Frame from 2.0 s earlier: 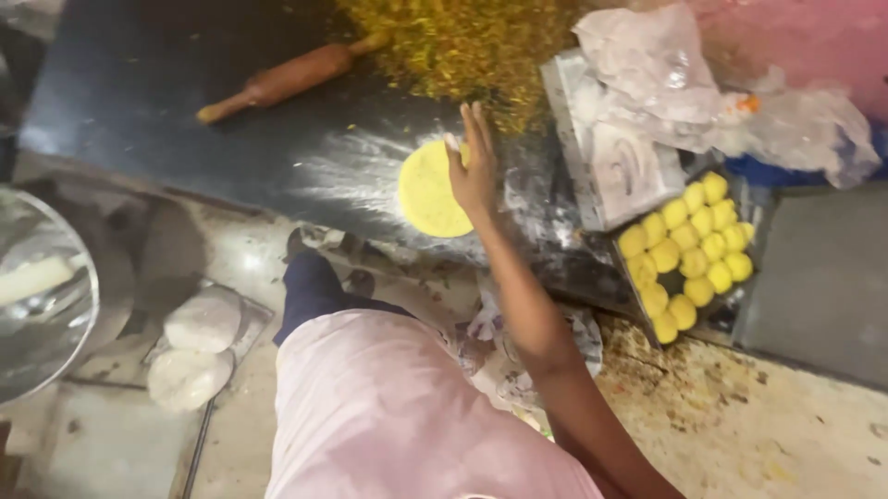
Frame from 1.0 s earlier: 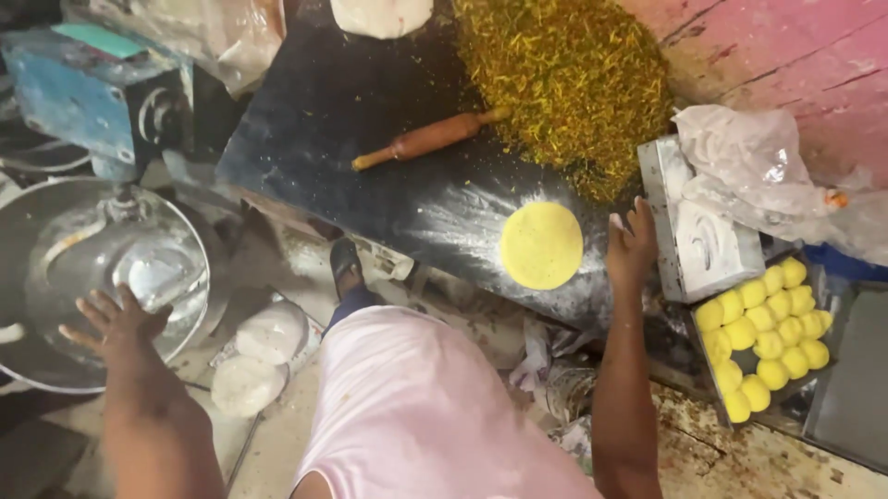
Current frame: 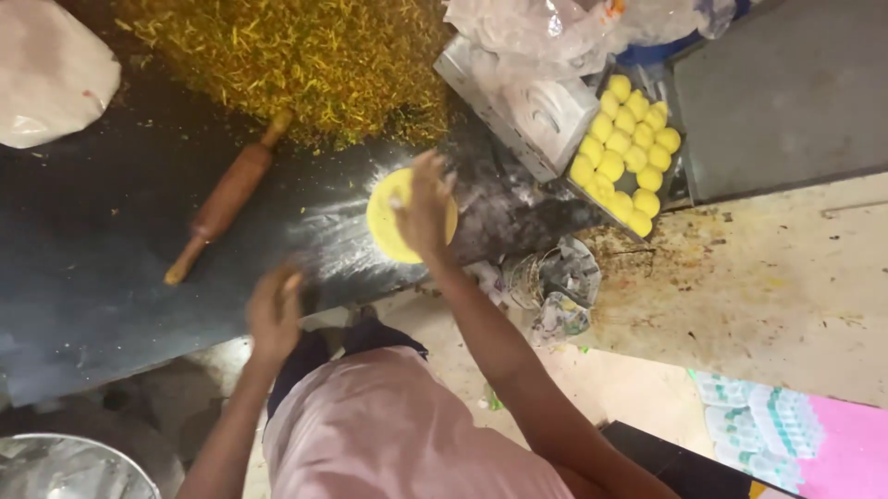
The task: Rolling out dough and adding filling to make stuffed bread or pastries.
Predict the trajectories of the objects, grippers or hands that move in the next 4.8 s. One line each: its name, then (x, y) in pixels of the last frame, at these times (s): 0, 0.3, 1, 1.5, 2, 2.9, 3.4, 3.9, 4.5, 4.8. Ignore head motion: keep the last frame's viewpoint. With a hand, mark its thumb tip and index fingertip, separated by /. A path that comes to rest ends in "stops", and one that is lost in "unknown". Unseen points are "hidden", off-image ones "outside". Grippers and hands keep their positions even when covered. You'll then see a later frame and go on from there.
left hand: (290, 283)/(286, 263) (346, 219)/(361, 213) (327, 230)/(348, 204) (337, 256)/(355, 227) (420, 281)/(394, 239) (416, 287)/(404, 248) (417, 284)/(403, 246) (408, 281)/(399, 246) (410, 288)/(397, 254) (407, 290)/(398, 255)
right hand: (397, 184)/(434, 149) (388, 181)/(422, 145) (408, 158)/(444, 119) (388, 185)/(407, 138) (370, 124)/(399, 88) (385, 150)/(403, 110) (397, 145)/(419, 104) (399, 186)/(418, 145) (358, 170)/(370, 126) (400, 182)/(418, 142)

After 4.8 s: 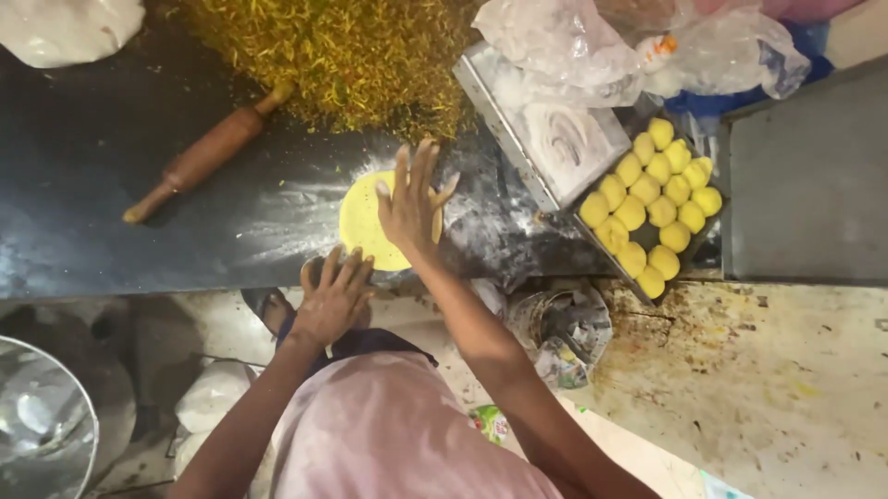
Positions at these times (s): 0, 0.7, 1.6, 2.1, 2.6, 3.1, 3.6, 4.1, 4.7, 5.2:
flat yellow dough disc: (390, 220) (384, 214) (397, 215) (401, 211) (401, 207) (403, 216) (365, 218) (391, 205) (381, 193) (380, 204)
left hand: (366, 293)/(365, 255) (332, 307)/(321, 278) (74, 438)/(19, 445) unknown
right hand: (380, 181)/(406, 145) (416, 186)/(426, 176) (426, 184)/(425, 181) (431, 176)/(428, 176) (431, 178)/(430, 177) (430, 185)/(429, 185) (373, 170)/(406, 138) (388, 158)/(422, 126) (384, 167)/(408, 126) (416, 182)/(428, 172)

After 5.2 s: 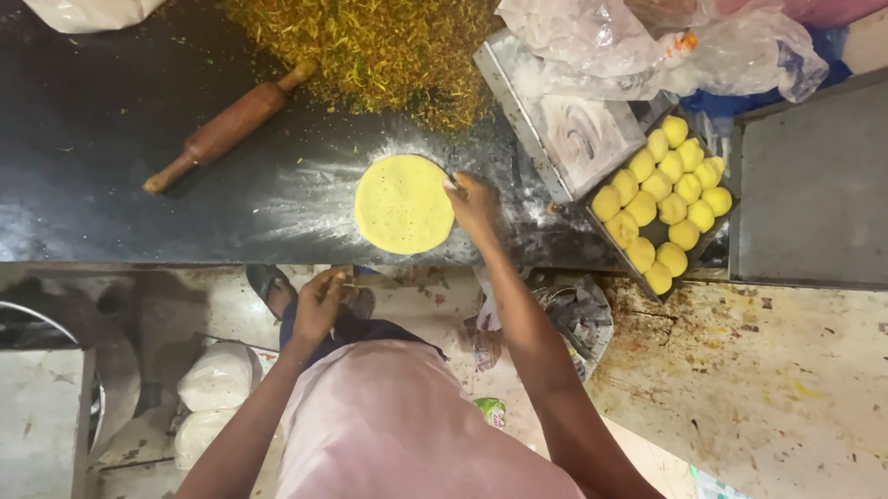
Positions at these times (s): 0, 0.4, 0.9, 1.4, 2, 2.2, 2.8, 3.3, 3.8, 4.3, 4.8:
flat yellow dough disc: (405, 204) (406, 202) (407, 200) (406, 198) (417, 199) (396, 207) (292, 264) (281, 271) (264, 276) (266, 280) (271, 286)
left hand: (342, 278)/(347, 271) (349, 267)/(351, 261) (327, 228)/(348, 208) (315, 239)/(342, 229) (324, 262)/(331, 264) (319, 260)/(310, 258) (268, 278)/(272, 266) (264, 287)/(264, 268) (241, 289)/(248, 271) (243, 296)/(245, 275) (247, 300)/(248, 277)
right hand: (444, 184)/(456, 173) (441, 174)/(457, 158) (409, 169)/(443, 128) (454, 150)/(469, 142) (447, 177)/(443, 175) (426, 189)/(423, 186) (321, 248)/(317, 213) (308, 256)/(299, 226) (291, 261)/(287, 233) (293, 262)/(290, 235) (296, 268)/(289, 241)

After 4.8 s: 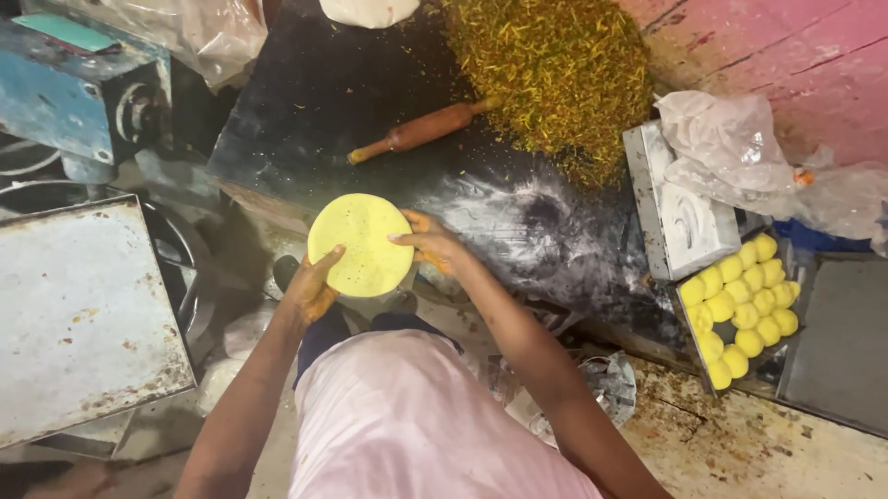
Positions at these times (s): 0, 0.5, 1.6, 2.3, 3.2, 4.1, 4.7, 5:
flat yellow dough disc: (361, 245) (366, 253) (271, 256) (197, 200) (157, 172) (178, 193) (187, 197) (181, 192)
left hand: (341, 248)/(344, 231) (346, 256)/(347, 239) (250, 271)/(254, 251) (178, 212)/(179, 201) (126, 174)/(124, 169) (129, 221)/(121, 186) (117, 221)/(129, 197) (111, 227)/(120, 203)
right hand: (390, 238)/(387, 215) (394, 246)/(390, 222) (299, 244)/(293, 219) (228, 190)/(222, 171) (186, 165)/(190, 146) (202, 201)/(195, 162) (211, 225)/(200, 173) (220, 234)/(198, 179)

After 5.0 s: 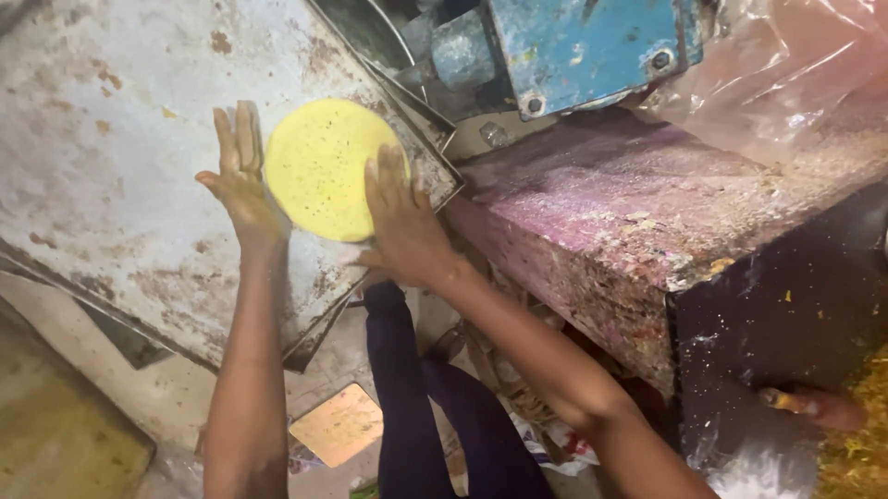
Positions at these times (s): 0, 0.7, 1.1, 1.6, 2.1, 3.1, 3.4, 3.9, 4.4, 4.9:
flat yellow dough disc: (336, 169) (299, 130) (291, 99) (307, 75) (310, 63) (303, 88) (309, 92) (315, 82) stops
left hand: (202, 178)/(227, 110) (163, 20)/(273, 29) (142, 105)/(204, 48) (269, 136)/(233, 75) (297, 161)/(276, 107) (152, 56)/(206, 6) (164, 63)/(209, 7) (176, 61)/(214, 1) (176, 69)/(206, 2) (184, 60)/outside
right hand: (346, 264)/(371, 167) (253, 205)/(281, 84) (313, 200)/(317, 82) (287, 188)/(323, 82) (283, 212)/(288, 108) (259, 150)/(287, 28) (311, 176)/(342, 59) (339, 187)/(338, 76) (317, 221)/(328, 116) (301, 218)/(310, 105)

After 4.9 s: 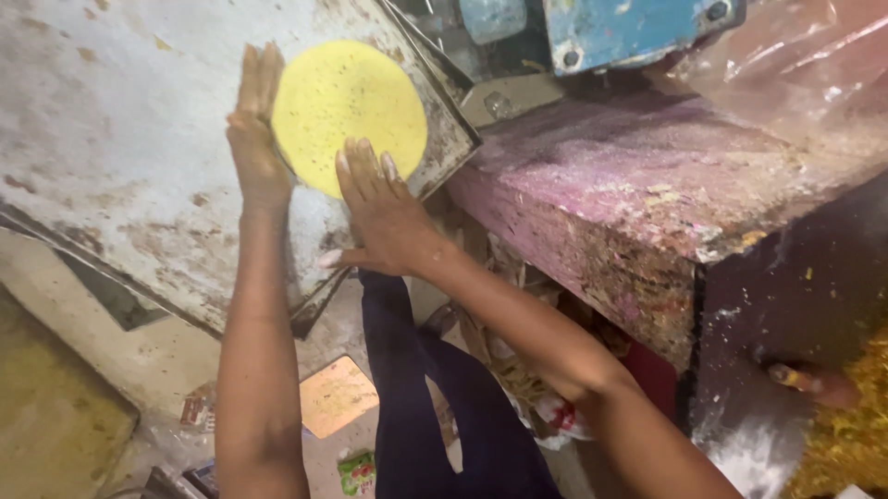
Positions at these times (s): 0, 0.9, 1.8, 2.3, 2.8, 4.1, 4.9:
flat yellow dough disc: (348, 119) (341, 119) (402, 189) (492, 314) stops
wooden rolling pin: (827, 387) (827, 387) (827, 387) (827, 387) (827, 387) (718, 254) (749, 299)
yellow dough ball: hidden hidden hidden hidden hidden outside (751, 367)
left hand: (228, 115)/(246, 41) (207, 134)/(219, 62) (205, 171)/(218, 96) (298, 207)/(249, 172) (592, 395)/(606, 372) (652, 237)/(661, 205) (670, 273)/(708, 233)
right hand: (333, 256)/(343, 146) (318, 237)/(327, 119) (311, 226)/(303, 114) (410, 292)/(420, 236) (737, 416)/(737, 395) outside (736, 384)/(764, 365)

